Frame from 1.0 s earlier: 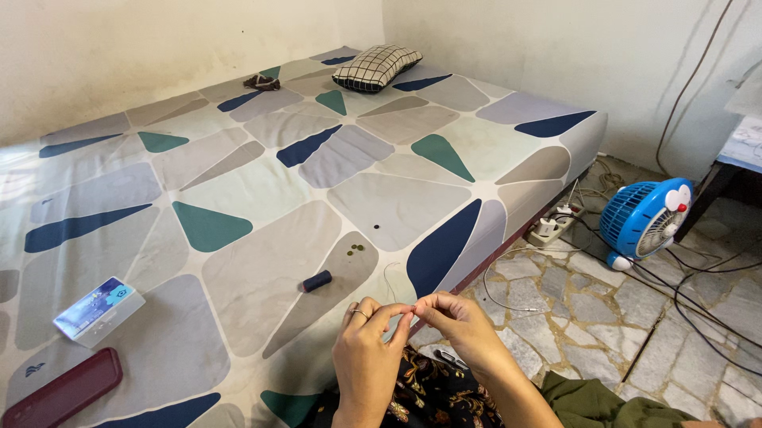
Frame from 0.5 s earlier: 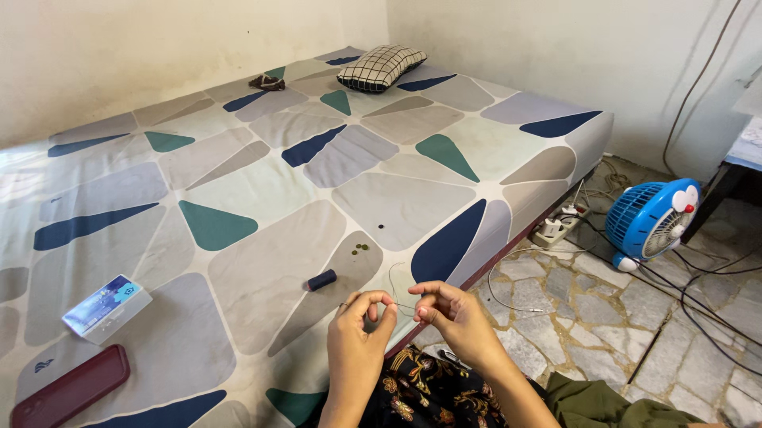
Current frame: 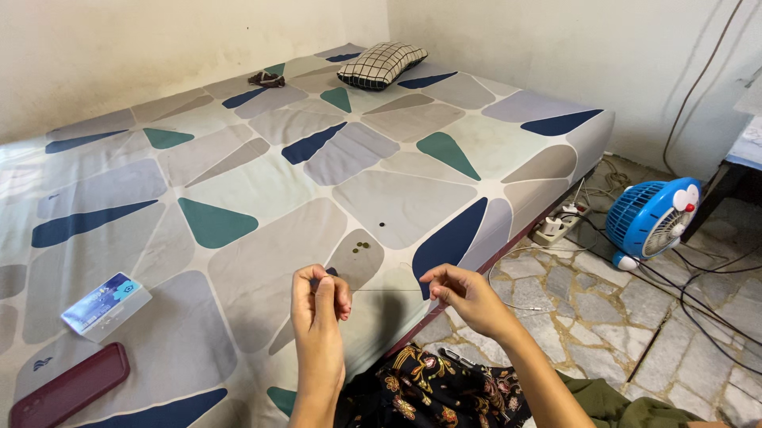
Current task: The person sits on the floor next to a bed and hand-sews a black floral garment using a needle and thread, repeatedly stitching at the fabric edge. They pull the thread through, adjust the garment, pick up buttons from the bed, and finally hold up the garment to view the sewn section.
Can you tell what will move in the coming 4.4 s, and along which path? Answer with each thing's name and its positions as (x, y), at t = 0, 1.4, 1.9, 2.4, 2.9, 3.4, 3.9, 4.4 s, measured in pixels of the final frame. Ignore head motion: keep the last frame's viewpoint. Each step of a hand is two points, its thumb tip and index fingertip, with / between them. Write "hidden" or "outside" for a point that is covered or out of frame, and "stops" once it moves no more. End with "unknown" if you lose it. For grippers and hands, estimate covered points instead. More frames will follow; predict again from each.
black floral garment: (435, 390) (435, 390) (435, 390) (435, 412) (429, 391) (419, 372) (485, 386) (506, 378)
needle with thread: (387, 290) (421, 266) (498, 262) hidden hidden hidden hidden hidden
left hand: (332, 277)/(337, 278) (385, 265)/(385, 268) (414, 409)/(420, 386) outside (388, 297)/(402, 300) (379, 291)/(397, 294) (403, 340)/(402, 346) (372, 376)/(358, 377)
right hand: (427, 290)/(419, 283) (451, 251)/(439, 250) (508, 247)/(485, 258) (465, 378)/(482, 408) (545, 371)/(560, 407) (504, 305)/(508, 337) (579, 275)/(580, 309) (662, 235)/(647, 260)

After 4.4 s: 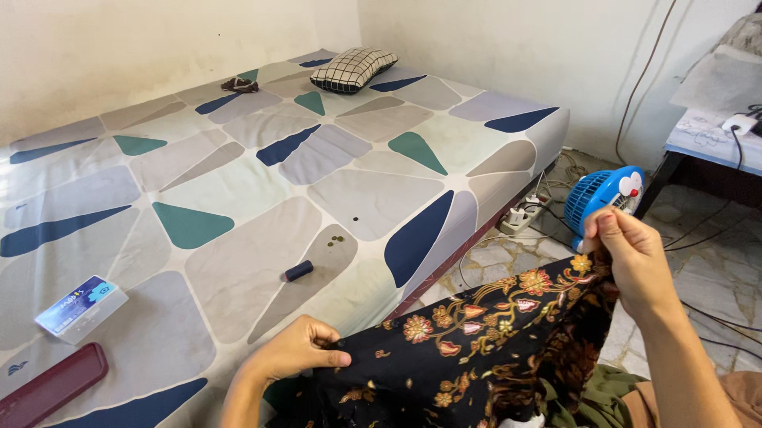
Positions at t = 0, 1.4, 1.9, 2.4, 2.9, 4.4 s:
black floral garment: (470, 351) (411, 344) (431, 357) (437, 375) (440, 368) (384, 312)
needle with thread: hidden hidden hidden (480, 284) (473, 266) hidden
left hand: (350, 361)/(336, 363) (278, 283)/(281, 284) (293, 317)/(291, 324) (373, 327)/(372, 329) (393, 361)/(391, 344) (240, 210)/(243, 219)
right hand: (602, 214)/(591, 238) (582, 231)/(559, 253) (597, 226)/(579, 244) (504, 283)/(498, 302) (485, 264)/(488, 290) (459, 241)/(460, 277)

